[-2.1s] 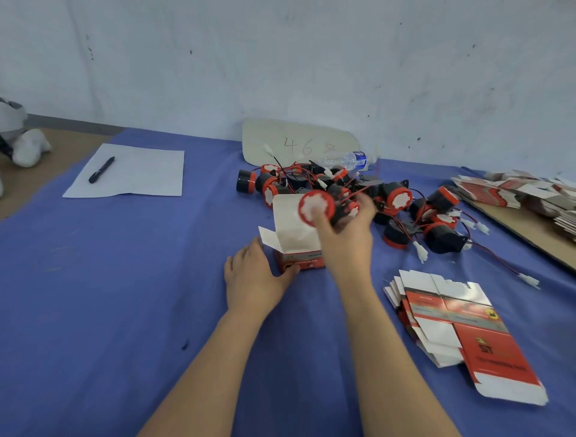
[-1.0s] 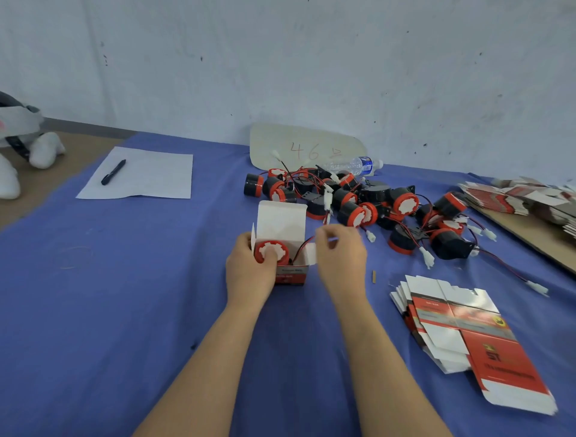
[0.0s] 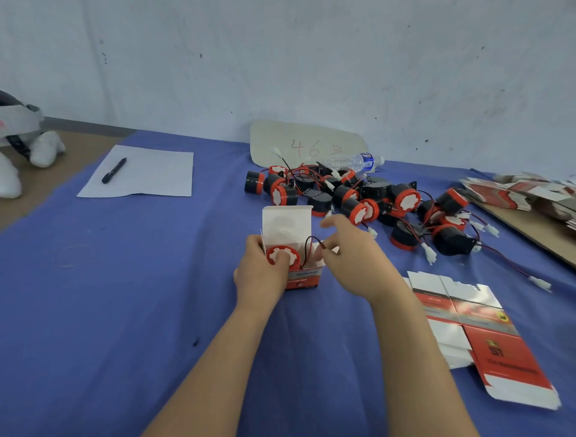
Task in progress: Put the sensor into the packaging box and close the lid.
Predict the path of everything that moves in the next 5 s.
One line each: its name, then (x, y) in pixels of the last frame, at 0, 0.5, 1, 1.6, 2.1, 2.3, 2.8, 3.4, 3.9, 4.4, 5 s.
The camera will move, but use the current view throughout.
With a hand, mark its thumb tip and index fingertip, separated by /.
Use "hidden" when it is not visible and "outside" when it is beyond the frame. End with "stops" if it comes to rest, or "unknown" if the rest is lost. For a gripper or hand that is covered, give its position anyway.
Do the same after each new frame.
red and white packaging box: (292, 262) (291, 261) (290, 261) (290, 262) (292, 260) (307, 264) (312, 265) (303, 264) stops
red and black wired sensor: (284, 258) (285, 258) (284, 257) (286, 257) (292, 259) (304, 262) (313, 264) (309, 265) (307, 266) (307, 263) hidden
left hand: (281, 249)/(271, 242) (281, 250)/(271, 242) (281, 249)/(271, 241) (280, 249)/(273, 243) (288, 250)/(272, 231) (293, 238)/(301, 243) (293, 253)/(290, 223) (282, 248)/(286, 234) (283, 248)/(286, 234) (283, 248)/(283, 233) (276, 249)/(275, 238)
right hand: (326, 246)/(316, 225) (312, 251)/(298, 252) (303, 249)/(312, 251) (309, 237)/(308, 240) (313, 248)/(305, 245) (319, 235)/(314, 227) (326, 247)/(344, 224) (310, 247)/(318, 229) (310, 241)/(316, 241) (318, 259)/(318, 242) (306, 252)/(297, 250)

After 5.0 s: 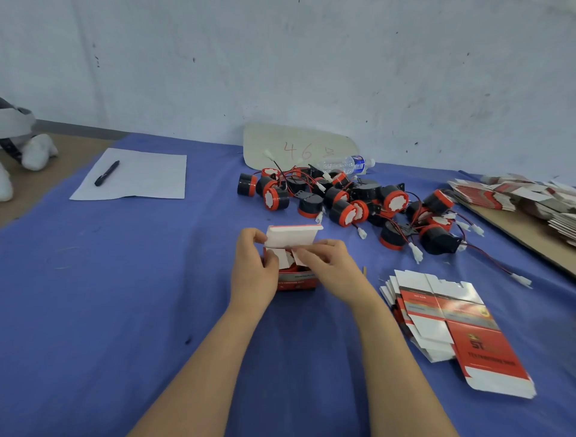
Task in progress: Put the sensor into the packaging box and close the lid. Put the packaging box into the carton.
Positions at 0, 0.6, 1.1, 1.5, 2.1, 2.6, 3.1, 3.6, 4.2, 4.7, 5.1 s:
red and white packaging box: (293, 265) (296, 264) (296, 261) (293, 260) (292, 257) (294, 257) (287, 259) (260, 264) (279, 258) outside hidden
left hand: (267, 249)/(266, 238) (294, 257)/(290, 241) (278, 247)/(282, 231) (275, 245)/(268, 224) (262, 235)/(271, 230) (275, 255)/(282, 232) (278, 224)/(278, 216) (242, 221)/(267, 232) (267, 242)/(254, 231) outside unknown
right hand: (296, 251)/(288, 250) (301, 258)/(297, 238) (306, 254)/(301, 240) (304, 247)/(306, 237) (280, 255)/(290, 234) (284, 258)/(286, 237) (292, 235)/(280, 218) (252, 252)/(248, 224) (274, 272)/(279, 235) unknown

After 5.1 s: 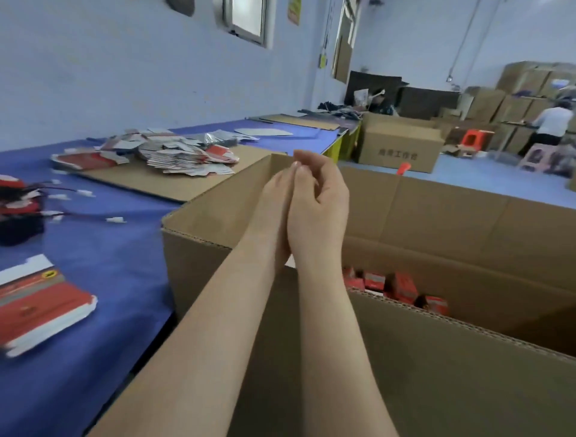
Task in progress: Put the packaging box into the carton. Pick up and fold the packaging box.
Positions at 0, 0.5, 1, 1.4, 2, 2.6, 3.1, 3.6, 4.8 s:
red and white packaging box: (32, 302) (8, 303) outside outside outside outside outside outside outside
left hand: (298, 170)/(311, 175) outside outside outside unknown
right hand: (305, 166)/(296, 149) (39, 296)/(41, 297) outside/(12, 226) outside outside outside outside outside outside

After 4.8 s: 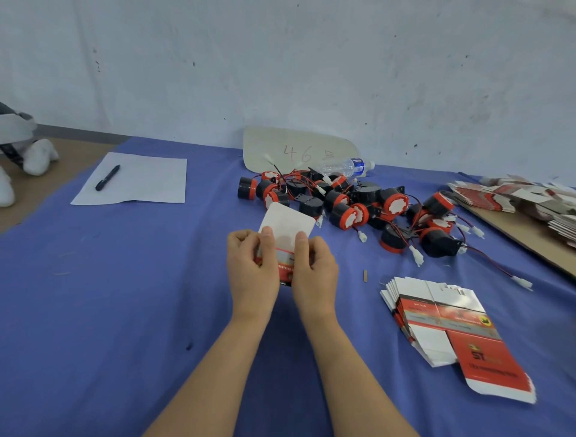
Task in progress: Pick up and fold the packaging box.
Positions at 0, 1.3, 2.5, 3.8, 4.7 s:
red and white packaging box: (284, 248) (295, 241) (283, 254) (216, 273) (216, 273)
bunch of red and black wired sensors: (348, 205) (348, 205) (348, 205) (348, 205) (329, 216)
left hand: (265, 226)/(271, 243) (283, 225)/(288, 221) (252, 216)/(288, 221) (298, 138)/(288, 135) (288, 180)/(282, 188)
right hand: (300, 233)/(301, 261) (306, 251)/(307, 250) (313, 242)/(302, 254) (294, 178)/(293, 176) (307, 172)/(311, 181)

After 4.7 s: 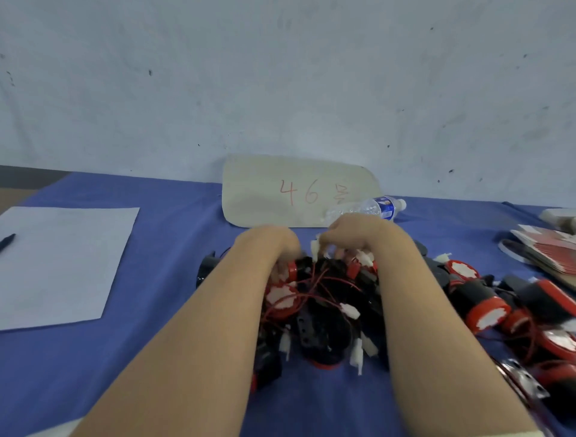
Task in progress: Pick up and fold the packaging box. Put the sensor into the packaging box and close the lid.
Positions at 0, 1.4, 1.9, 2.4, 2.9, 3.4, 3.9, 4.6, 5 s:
bunch of red and black wired sensors: (356, 306) (439, 349) stops
left hand: (289, 253)/(279, 267) outside outside outside outside outside outside outside outside
right hand: (319, 240)/(327, 255) outside outside/(401, 418) outside outside outside/(213, 397) outside outside outside

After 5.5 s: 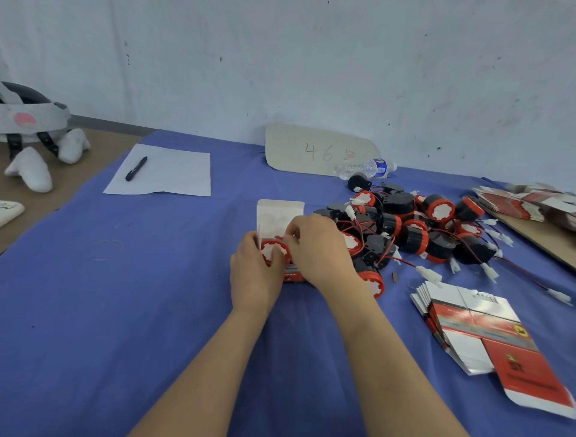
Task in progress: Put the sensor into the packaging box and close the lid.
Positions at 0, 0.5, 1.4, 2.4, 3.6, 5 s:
left hand: (274, 244)/(267, 238) (276, 243)/(264, 233) (277, 244)/(264, 234) (261, 223)/(279, 220) (274, 242)/(284, 238) (264, 238)/(253, 227)
right hand: (289, 231)/(289, 234) (298, 236)/(291, 226) (299, 240)/(292, 240) (299, 255)/(302, 254) (294, 250)/(289, 233) (296, 247)/(294, 233)

